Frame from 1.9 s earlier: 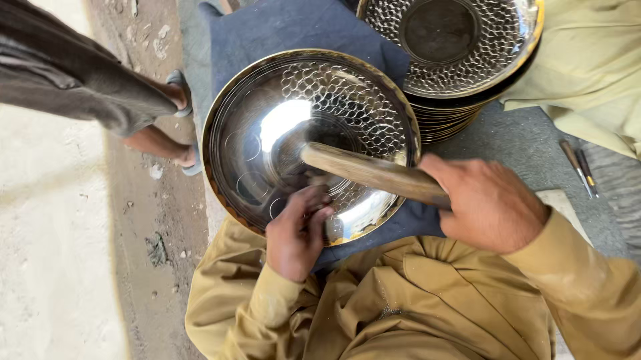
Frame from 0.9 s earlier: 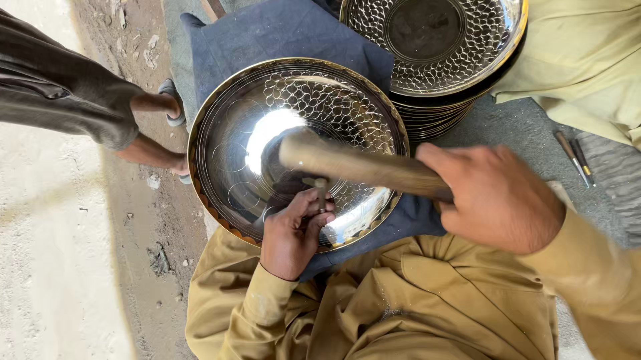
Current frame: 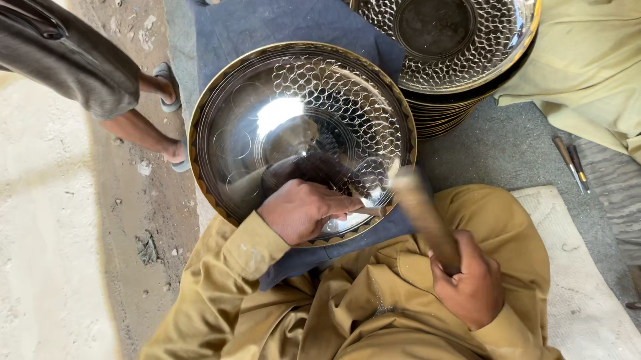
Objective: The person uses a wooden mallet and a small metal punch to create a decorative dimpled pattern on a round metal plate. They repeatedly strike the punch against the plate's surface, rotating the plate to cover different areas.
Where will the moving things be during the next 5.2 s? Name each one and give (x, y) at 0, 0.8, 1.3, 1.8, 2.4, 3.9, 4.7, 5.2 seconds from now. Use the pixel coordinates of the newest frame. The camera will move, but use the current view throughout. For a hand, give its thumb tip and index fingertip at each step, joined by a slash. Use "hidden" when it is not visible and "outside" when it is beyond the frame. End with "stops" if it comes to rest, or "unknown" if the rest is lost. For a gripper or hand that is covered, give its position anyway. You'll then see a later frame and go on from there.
wooden stick mallet: (436, 235) (373, 151) (380, 135) (439, 151) (450, 215) (351, 156) (437, 176) (419, 183)
small metal punch: (365, 210) (305, 193) (291, 205) (302, 201) (363, 203) (284, 214) (326, 183) (317, 190)
left hand: (332, 216)/(364, 202) (321, 206)/(312, 195) (316, 206)/(294, 212) (323, 206)/(302, 199) (345, 220)/(370, 191) (310, 205)/(289, 204) (327, 202)/(330, 171) (318, 200)/(317, 180)
right hand: (434, 253)/(448, 238) (414, 181)/(402, 140) (381, 149)/(355, 107) (413, 164)/(394, 146) (458, 251)/(471, 222) (326, 162)/(326, 141) (456, 204)/(445, 155) (443, 208)/(427, 171)

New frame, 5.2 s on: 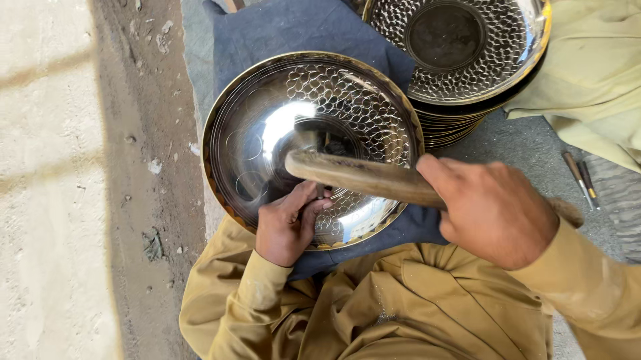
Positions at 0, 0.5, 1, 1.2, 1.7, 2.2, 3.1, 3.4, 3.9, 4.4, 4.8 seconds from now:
wooden stick mallet: (421, 188) (350, 164) (426, 141) (444, 158) (452, 189) (434, 196) (438, 205) (415, 168) (459, 106) (517, 203) (475, 222)
small metal punch: (320, 192) (290, 207) (295, 204) (308, 203) (322, 193) (335, 194) (349, 194) (259, 182) (308, 191) (389, 174) (410, 190)
left hand: (321, 202)/(321, 182) (314, 203)/(292, 197) (318, 200)/(291, 191) (323, 200)/(311, 189) (333, 201)/(328, 180) (340, 205)/(338, 183) (342, 206)/(349, 185) (295, 199)/(278, 177) (323, 212)/(313, 178) (372, 194)/(396, 166) (382, 201)/(417, 182)
right hand: (444, 212)/(429, 176) (338, 178)/(332, 152) (368, 170)/(376, 151) (408, 167)/(411, 149) (460, 207)/(448, 171) (470, 227)/(459, 185) (458, 235)/(462, 197) (424, 197)/(437, 163) (435, 150)/(470, 120) (495, 232)/(531, 199) (453, 245)/(476, 222)

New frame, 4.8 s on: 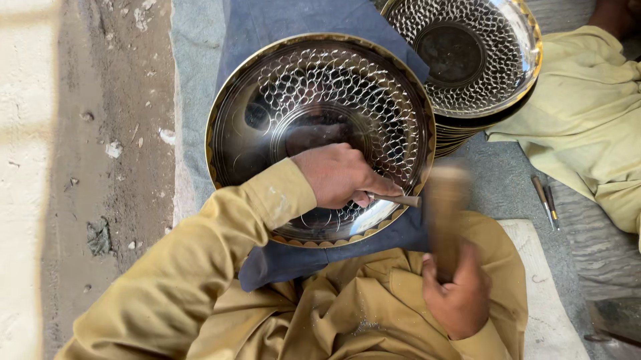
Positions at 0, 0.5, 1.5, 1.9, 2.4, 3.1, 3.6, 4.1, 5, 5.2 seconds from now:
wooden stick mallet: (448, 235) (462, 226) (485, 206) (425, 249) (422, 239) (423, 192) (420, 158) (431, 234) (421, 192) (414, 181)
small metal punch: (396, 198) (385, 185) (381, 181) (388, 215) (386, 216) (336, 182) (333, 187) (363, 198) (336, 187) (313, 199)
left hand: (368, 205)/(404, 191) (362, 195)/(388, 173) (350, 193)/(389, 172) (362, 218)/(396, 207) (353, 210)/(392, 207) (333, 192)/(337, 167) (338, 196)/(339, 166) (350, 206)/(374, 183) (332, 199)/(338, 173) (323, 204)/(317, 190)
right hand: (426, 255)/(449, 235) (449, 251)/(472, 222) (470, 238)/(505, 206) (411, 270)/(436, 244) (406, 263)/(431, 241) (457, 230)/(434, 163) (454, 194)/(438, 121) (441, 272)/(448, 213) (453, 218)/(433, 157) (433, 187)/(390, 157)

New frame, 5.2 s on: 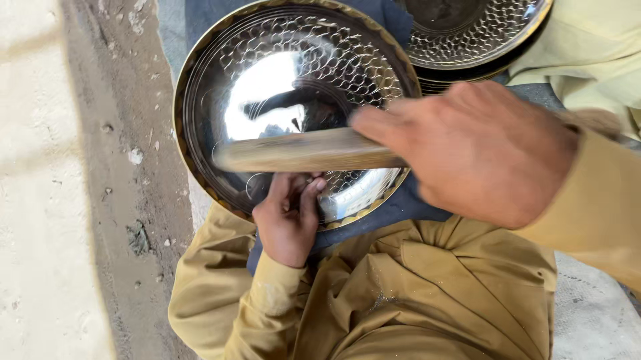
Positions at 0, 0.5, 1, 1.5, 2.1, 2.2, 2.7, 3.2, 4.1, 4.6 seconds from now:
wooden stick mallet: (406, 145) (400, 113) (441, 167) (448, 185) (408, 137) (426, 148) (429, 97) (439, 147) (435, 185) (351, 119)
small metal punch: (306, 179) (294, 167) (335, 167) (356, 172) (325, 168) (317, 171) (282, 179) (315, 178) (356, 174) (292, 178)
left hand: (318, 183)/(308, 170) (313, 182)/(306, 167) (335, 184)/(340, 151) (346, 191)/(361, 161) (326, 187)/(330, 156) (324, 184)/(318, 163) (316, 189)/(298, 172) (329, 190)/(315, 163) (345, 196)/(360, 164) (320, 191)/(305, 172)
right hand: (429, 148)/(374, 122) (393, 106)/(363, 64) (478, 200)/(462, 135) (450, 219)/(466, 178) (445, 178)/(426, 131) (439, 166)/(415, 117) (391, 98)/(373, 65) (484, 160)/(458, 130) (463, 216)/(462, 177) (397, 134)/(367, 103)

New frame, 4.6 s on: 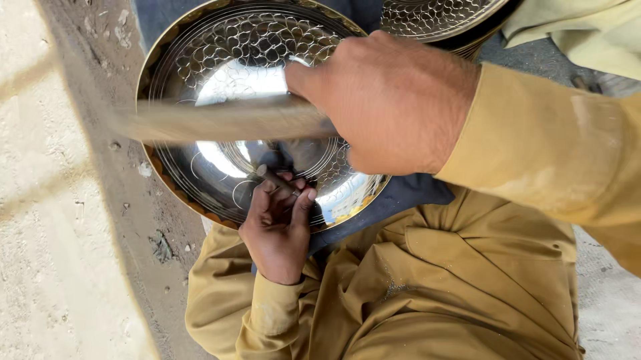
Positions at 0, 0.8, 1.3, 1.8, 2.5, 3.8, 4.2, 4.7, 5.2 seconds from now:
round gold-rimmed metal plate: (270, 115) (270, 115) (270, 115) (270, 115) (270, 115) (308, 96) (319, 132) (319, 132) (368, 212)
wooden stick mallet: (325, 118) (445, 173) (439, 233) (436, 187) (357, 99) (428, 238) (449, 227) (481, 151) (555, 166)
small metal punch: (280, 182) (348, 180) (364, 217) (350, 180) (276, 197) hidden hidden (251, 228) (289, 268)
left hand: (311, 192)/(293, 175) (341, 198)/(351, 163) (346, 228)/(381, 218) (334, 206)/(349, 176) (305, 199)/(285, 206) (302, 193)/(288, 181) (286, 226)/(275, 214) (274, 235)/(252, 221) (299, 255)/(296, 238)
right hand: (375, 129)/(340, 100) (472, 204)/(459, 166) (429, 233)/(450, 214) (440, 207)/(451, 180) (331, 126)/(290, 102) (427, 234)/(414, 220) (474, 234)/(459, 205) (462, 189)/(479, 156) (492, 194)/(501, 187)

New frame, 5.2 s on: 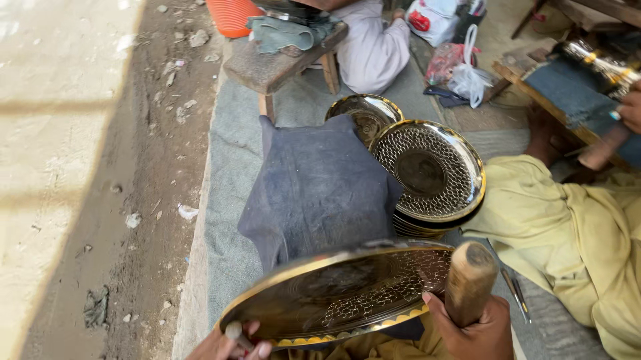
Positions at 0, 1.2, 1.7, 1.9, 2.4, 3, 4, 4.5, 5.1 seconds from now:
round gold-rimmed metal plate: (340, 294) (315, 225) stops
wooden stick mallet: (469, 290) (396, 255) (395, 270) (393, 304) (391, 267) (327, 231) (391, 262) (370, 240) (339, 222)
small metal punch: (241, 338) (304, 267) (329, 266) (341, 276) (305, 258) (274, 275) (306, 260) (304, 263) (288, 262)
left hand: (259, 326)/(257, 309) (317, 283)/(307, 259) (322, 284)/(330, 258) (326, 290)/(347, 268) (311, 278)/(307, 250) (299, 281)/(278, 277) (306, 285)/(305, 256) (310, 282)/(302, 253) (306, 278)/(290, 264)
right hand: (431, 301)/(437, 297) (407, 267)/(383, 230) (406, 304)/(409, 275) (388, 326)/(399, 308) (394, 292)/(405, 267) (328, 236)/(321, 226) (400, 290)/(406, 264) (391, 262)/(382, 231) (359, 238)/(343, 217)

